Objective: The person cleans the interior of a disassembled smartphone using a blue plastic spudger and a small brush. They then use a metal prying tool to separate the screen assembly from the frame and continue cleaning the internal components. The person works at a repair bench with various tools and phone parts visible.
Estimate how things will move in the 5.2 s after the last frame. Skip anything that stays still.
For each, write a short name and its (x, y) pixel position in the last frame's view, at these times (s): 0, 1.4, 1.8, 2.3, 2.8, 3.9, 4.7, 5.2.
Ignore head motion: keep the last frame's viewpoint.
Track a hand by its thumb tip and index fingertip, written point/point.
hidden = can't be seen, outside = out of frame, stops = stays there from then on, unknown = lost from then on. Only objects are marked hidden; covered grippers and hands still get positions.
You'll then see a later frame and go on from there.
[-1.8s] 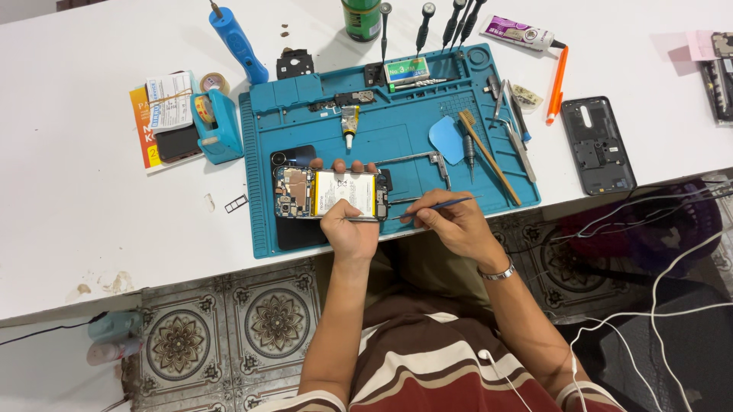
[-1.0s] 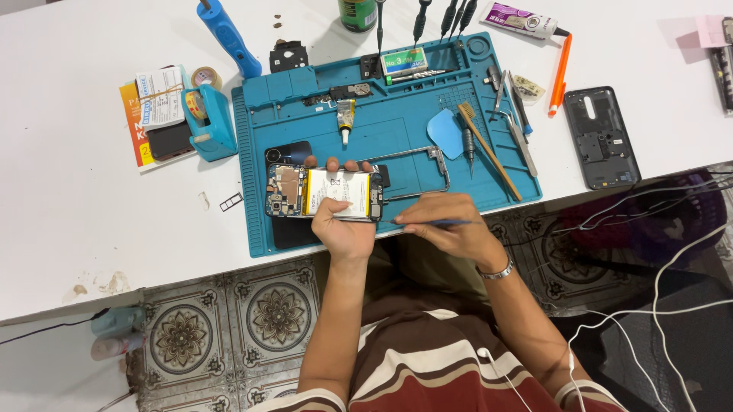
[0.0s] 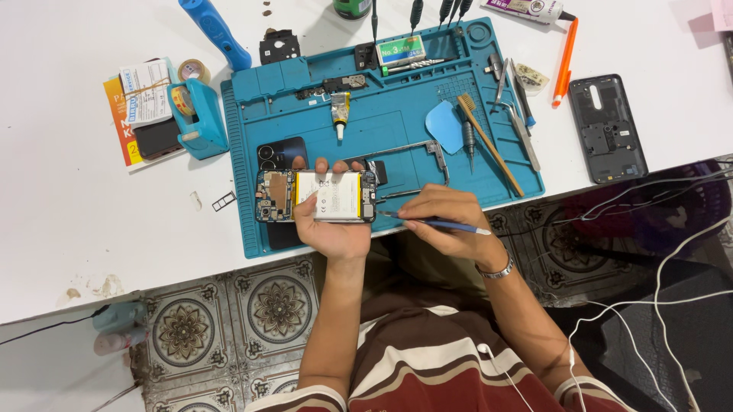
blue-handled prying tool: (438, 223) (449, 207) (443, 209) (439, 209) (446, 206) stops
small black and silver speaker module: (369, 207) (379, 214) stops
left hand: (313, 196)/(300, 158) (322, 206)/(321, 163) stops
right hand: (407, 225)/(404, 216) (423, 199)/(406, 197) (413, 203)/(407, 194) (412, 206)/(403, 195) (417, 202)/(409, 194) (415, 201)/(407, 197) (416, 203)/(407, 199) (419, 205)/(409, 203)

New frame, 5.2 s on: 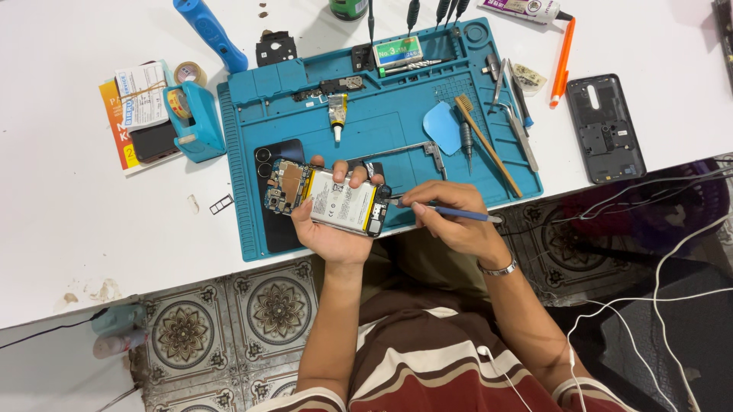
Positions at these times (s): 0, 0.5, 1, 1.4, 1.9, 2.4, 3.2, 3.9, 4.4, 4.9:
blue-handled prying tool: (446, 211) (445, 212) (442, 213) (443, 215) (437, 222) (437, 218) (465, 218) (440, 305) hidden hidden
left hand: (306, 202)/(320, 162) (306, 203)/(320, 161) (310, 200)/(321, 161) (326, 198)/(326, 162) (344, 193)/(334, 159) (337, 192)/(332, 159) (327, 194)/(326, 159) (322, 196)/(325, 159) (310, 196)/(321, 160) (312, 194)/(325, 158)
right hand: (418, 206)/(408, 204) (416, 208)/(406, 205) (413, 211)/(400, 206) (411, 216)/(395, 213) (408, 230)/(388, 218) (406, 228)/(392, 206) (451, 203)/(411, 199) (420, 313)/(434, 298) (390, 251)/(390, 248) (389, 242)/(389, 230)

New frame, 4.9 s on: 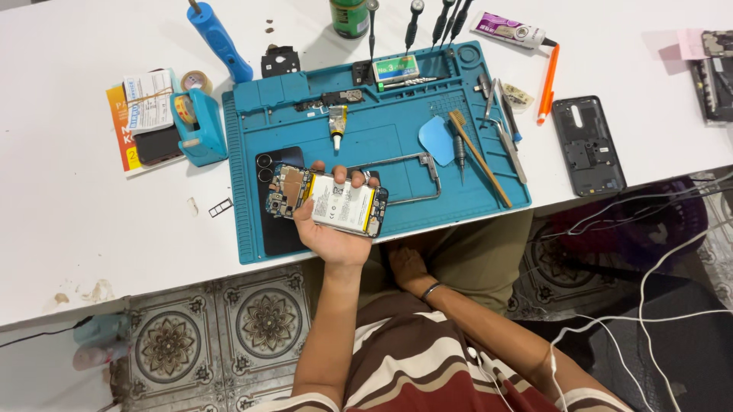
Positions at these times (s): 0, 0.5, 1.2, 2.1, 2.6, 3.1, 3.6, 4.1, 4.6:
blue-handled prying tool: hidden hidden hidden (445, 189) (467, 202) (518, 190) (469, 237) (481, 223) (473, 223)
wooden toothbrush: (481, 158) (481, 158) (481, 158) (481, 158) (481, 158) (489, 156) (414, 237) (425, 224) (416, 218)
left hand: (309, 201)/(323, 167) (313, 203)/(327, 167) (306, 215)/(326, 178) (305, 205)/(329, 170) (309, 198)/(336, 169) (277, 204)/(332, 170) (316, 206)/(330, 169) (307, 216)/(325, 178) (298, 213)/(333, 183)
right hand: (382, 253)/(383, 242) (392, 252)/(392, 238) (412, 249)/(411, 232) (414, 201)/(436, 192) (439, 189)/(435, 186) (492, 179)/(502, 162) (435, 233)/(440, 222) (434, 226)/(448, 219) (426, 222)/(443, 218)

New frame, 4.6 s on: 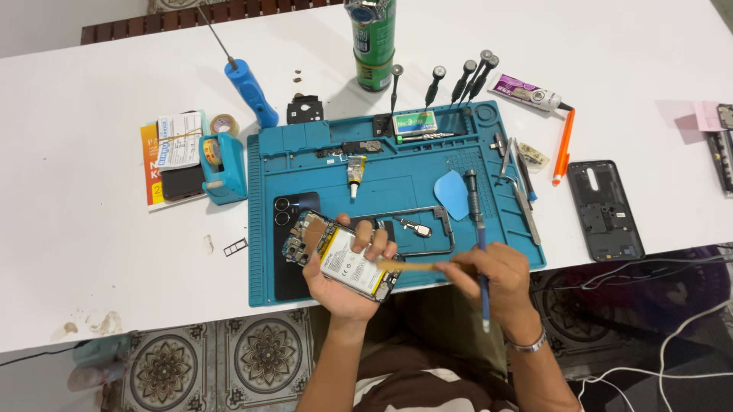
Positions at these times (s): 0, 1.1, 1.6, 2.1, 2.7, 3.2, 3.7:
opened smartphone with exposed battery: (341, 256) (376, 242) (358, 242) (369, 243) (374, 249) stops
blue-handled prying tool: (483, 275) (490, 230) (506, 248) (440, 260) (428, 272) (425, 285) (424, 278)
wooden toothbrush: (426, 267) (449, 199) (476, 182) (480, 187) stops
left hand: (309, 255)/(345, 226) (325, 221)/(387, 196) (301, 236)/(358, 193) (349, 225)/(370, 210) (338, 240)/(371, 199) (341, 240)/(377, 201) (340, 247)/(368, 199)
right hand: (436, 270)/(453, 266) (463, 193)/(476, 197) (487, 217)/(477, 180) (410, 243)/(406, 226) (397, 251)/(395, 236) (395, 258)/(397, 242) (402, 264)/(407, 239)

